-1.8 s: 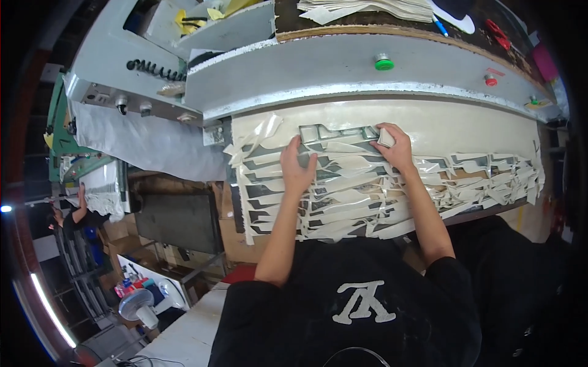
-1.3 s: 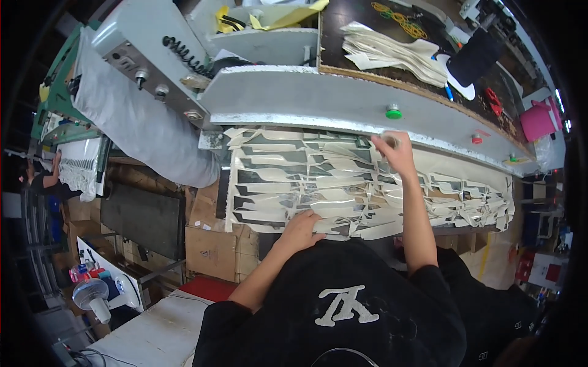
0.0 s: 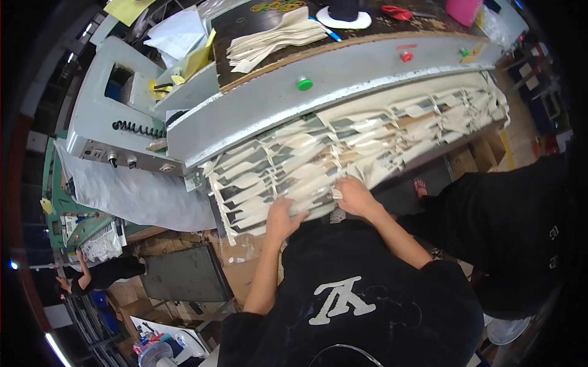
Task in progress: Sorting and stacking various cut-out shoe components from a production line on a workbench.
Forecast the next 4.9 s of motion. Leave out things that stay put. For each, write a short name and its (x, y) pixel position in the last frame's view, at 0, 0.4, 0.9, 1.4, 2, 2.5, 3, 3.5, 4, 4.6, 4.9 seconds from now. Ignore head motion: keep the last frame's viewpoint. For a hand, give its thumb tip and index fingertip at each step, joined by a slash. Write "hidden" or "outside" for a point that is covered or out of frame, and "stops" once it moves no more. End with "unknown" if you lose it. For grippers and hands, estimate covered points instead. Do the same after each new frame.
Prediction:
green metal cutting die: hidden (289, 138) (330, 124) (337, 152) (327, 145) (452, 140) stops
small bundle of cream cut pieces: (337, 194) (336, 166) (331, 121) (331, 130) (331, 140) (288, 178) (321, 200) (320, 191) (322, 174) (296, 183) (299, 182)
cream cut shoe piece: hidden hidden hidden (297, 152) (206, 186) (286, 178) hidden hidden hidden hidden hidden
cream cut shoe piece: (230, 156) (230, 156) (230, 156) (230, 156) (230, 156) (230, 156) (230, 154) (240, 151) (253, 165) hidden hidden
left hand: (306, 212)/(294, 201) (283, 172)/(255, 154) (273, 162)/(259, 154) (278, 151)/(285, 148) (196, 183)/(206, 179) (282, 183)/(278, 179) (231, 154)/(222, 150) (242, 154)/(231, 155) (254, 167)/(258, 165) (292, 203)/(277, 189) (292, 207)/(284, 193)
right hand: (341, 198)/(340, 190) (281, 153)/(278, 138) (322, 118)/(330, 102) (338, 146)/(334, 147) (324, 141)/(323, 133) (302, 164)/(270, 167) (310, 196)/(310, 189) (303, 187)/(304, 186) (307, 173)/(306, 168) (284, 182)/(284, 178) (283, 184)/(289, 169)

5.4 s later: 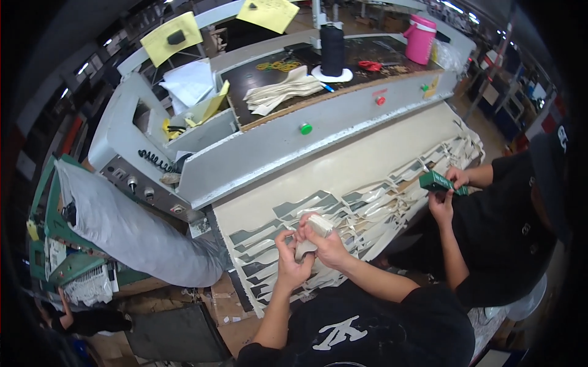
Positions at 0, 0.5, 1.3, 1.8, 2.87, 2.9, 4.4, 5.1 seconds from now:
small bundle of cream cut pieces: (312, 234) (293, 185) (309, 249) (294, 239) (300, 89) (300, 89) (296, 68) (289, 90)
left hand: (307, 251)/(291, 231) (270, 206)/(272, 184) (299, 266)/(289, 250) (284, 255)/(280, 244) (287, 86)/(278, 83) (289, 87)/(280, 86) (292, 66)/(294, 54) (284, 93)/(283, 83)
right hand: (305, 226)/(300, 223) (311, 157)/(293, 159) (303, 236)/(298, 240) (302, 215)/(286, 218) (313, 92)/(307, 75) (315, 96)/(307, 76) (302, 69)/(298, 55) (312, 100)/(295, 72)

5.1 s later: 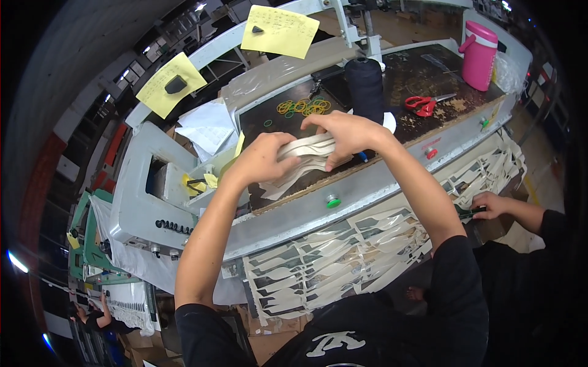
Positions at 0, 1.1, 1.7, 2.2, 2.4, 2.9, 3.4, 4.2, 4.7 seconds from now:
green metal cutting die: (467, 212) hidden hidden (414, 231) (400, 239) (379, 236) (384, 231) stops
cream sheet with cut-out holes: (377, 240) (377, 240) (377, 240) (381, 254) (380, 258) (376, 259) (389, 251) stops
small bundle of cream cut pieces: (308, 146) (302, 152) (301, 158) hidden hidden hidden hidden hidden hidden
left hand: (297, 162)/(297, 143) (285, 168)/(285, 141) (330, 276)/(321, 257) (356, 301)/(345, 300) (360, 305)/(348, 305) (356, 312)/(349, 313) (365, 247)/(350, 233) (368, 259)/(359, 251) (368, 260)/(357, 251)
right hand: (332, 168)/(311, 127) (325, 171)/(317, 146) (384, 214)/(387, 182) (413, 241)/(406, 224) (398, 248)/(390, 233) (381, 241)/(374, 229) (406, 226)/(407, 215) (410, 234)/(410, 222) (412, 230)/(410, 221)

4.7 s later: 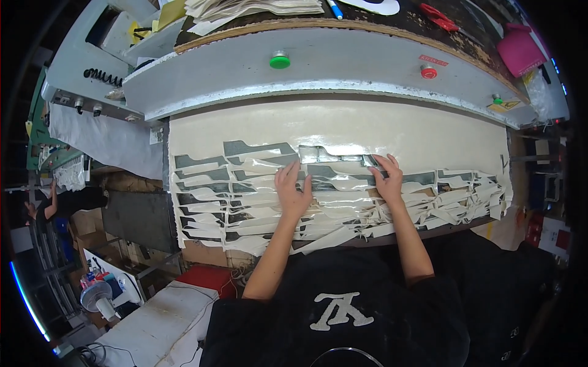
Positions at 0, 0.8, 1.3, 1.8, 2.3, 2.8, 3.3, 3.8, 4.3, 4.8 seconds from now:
green metal cutting die: (338, 157) (337, 154) (337, 154) (340, 152) (343, 151) (347, 149) (359, 138) (346, 145) (343, 157) (345, 159)
cream sheet with cut-out holes: (335, 179) (335, 179) (335, 179) (335, 179) (350, 177) (348, 175) (338, 178) stops
left hand: (309, 177)/(299, 161) (309, 176)/(299, 161) (309, 178)/(300, 162) (307, 170)/(297, 155) (295, 165)/(289, 152) (351, 162)/(352, 150) (350, 155)/(348, 154) (322, 153)/(321, 141) (313, 161)/(301, 145) (310, 163)/(300, 146)
right hand: (372, 168)/(374, 156) (371, 166)/(374, 154) (371, 166)/(374, 154) (364, 199)/(369, 185) (336, 241)/(341, 228) (342, 245)/(344, 231) (356, 238)/(354, 222) (371, 157)/(373, 151) (372, 171)/(375, 166) (371, 176)/(379, 157)

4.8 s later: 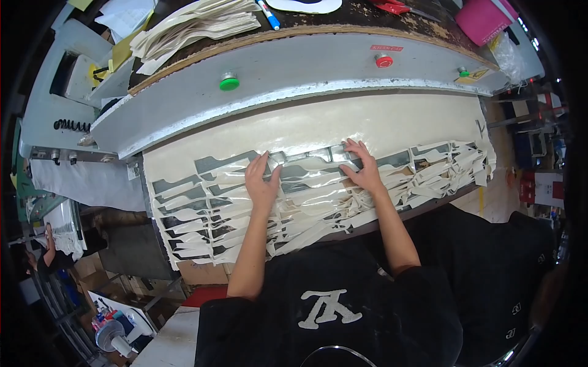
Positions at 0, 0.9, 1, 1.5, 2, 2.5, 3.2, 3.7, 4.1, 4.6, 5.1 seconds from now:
green metal cutting die: (312, 156) (310, 158) (310, 158) (314, 154) (314, 154) (314, 154) (314, 154) (319, 157) (300, 146) stops
cream sheet with cut-out holes: (322, 176) (322, 176) (322, 176) (322, 176) (327, 180) (324, 179) (324, 171) (307, 178) stops
right hand: (341, 167)/(346, 148) (345, 161)/(350, 158) (344, 161)/(350, 157) (341, 187)/(346, 177) (318, 238)/(317, 221) (315, 232)/(317, 217) (327, 235)/(326, 223) (362, 154)/(359, 145) (328, 164)/(333, 143) (334, 147)/(334, 130) (336, 147)/(334, 133)

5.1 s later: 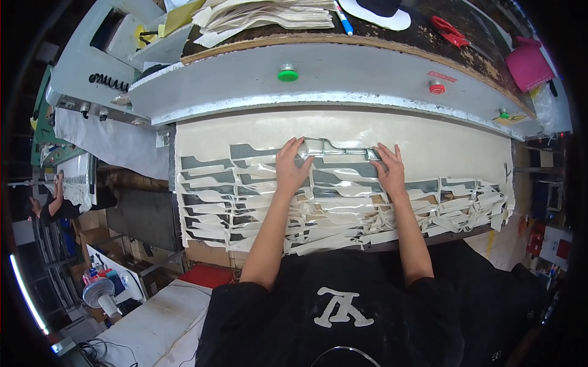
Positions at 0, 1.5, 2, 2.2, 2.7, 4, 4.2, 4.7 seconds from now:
green metal cutting die: (339, 150) hidden hidden (354, 139) (343, 148) (391, 193) (411, 167) (396, 156)
cream sheet with cut-out holes: (340, 183) (360, 176) (356, 162) (353, 160) (348, 173) stops
cream cut shoe piece: hidden hidden hidden hidden hidden (209, 177) (162, 190) (252, 139)
left hand: (312, 158)/(302, 138) (302, 238)/(297, 227) (306, 230)/(298, 220) (314, 234)/(301, 220) (319, 167)/(304, 141) (196, 178)/(203, 175) (155, 191)/(158, 181) (266, 140)/(257, 124)
right hand: (373, 161)/(375, 148) (334, 240)/(343, 227) (338, 233)/(347, 222) (343, 238)/(350, 224) (325, 159)/(322, 140) (409, 198)/(421, 181) (435, 168)/(440, 161) (417, 171)/(424, 164)

